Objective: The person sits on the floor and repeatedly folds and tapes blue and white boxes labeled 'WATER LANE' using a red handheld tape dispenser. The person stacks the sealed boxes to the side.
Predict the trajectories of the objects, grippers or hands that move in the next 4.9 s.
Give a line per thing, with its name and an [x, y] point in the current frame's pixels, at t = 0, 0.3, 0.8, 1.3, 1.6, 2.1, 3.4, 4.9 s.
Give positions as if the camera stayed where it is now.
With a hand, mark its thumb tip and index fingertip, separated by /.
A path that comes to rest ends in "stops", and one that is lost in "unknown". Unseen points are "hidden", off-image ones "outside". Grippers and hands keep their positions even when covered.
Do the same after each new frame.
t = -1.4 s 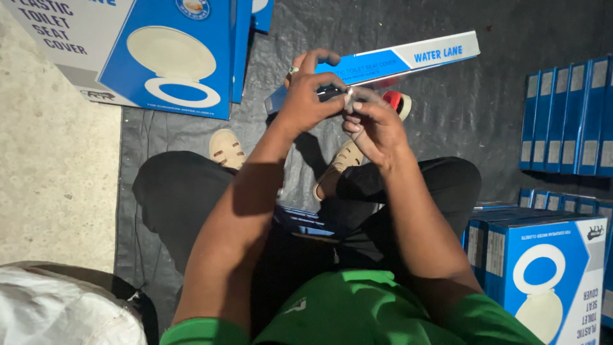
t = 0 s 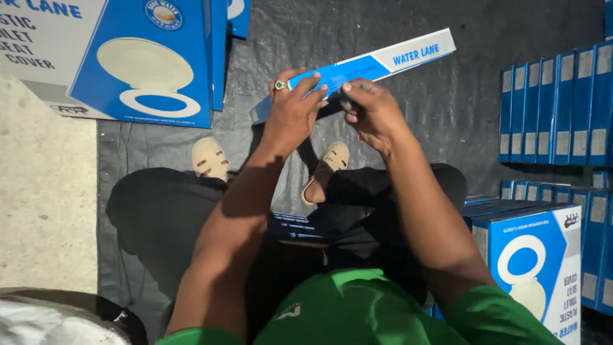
blue and white WATER LANE box: [362, 71] [359, 70] [360, 75] [363, 78] [360, 79] [356, 81] [545, 229] [537, 297]
left hand: [324, 105]/[325, 90] [325, 105]/[326, 89] [324, 110]/[326, 95] [333, 92]/[317, 57] [322, 94]/[304, 71] [310, 82]/[297, 64] [441, 134]/[436, 112] [408, 132]/[407, 141]
right hand: [347, 86]/[345, 91] [341, 88]/[340, 92] [338, 95]/[340, 106] [325, 105]/[327, 111] [314, 106]/[324, 103] [309, 110]/[335, 101] [587, 322]/[589, 310] outside

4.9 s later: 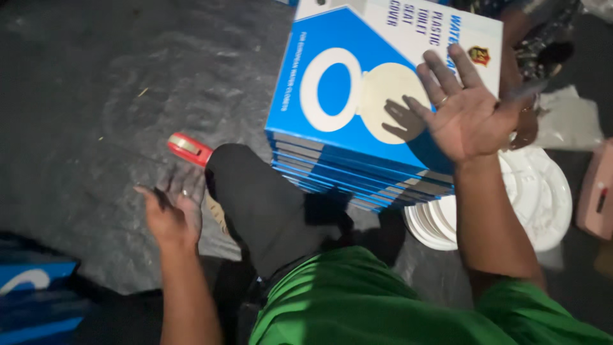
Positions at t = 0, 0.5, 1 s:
left hand: [138, 191]/[173, 169] [141, 250]/[136, 247] outside
right hand: [536, 86]/[452, 52] [292, 202]/[291, 193] [238, 239]/[222, 219]

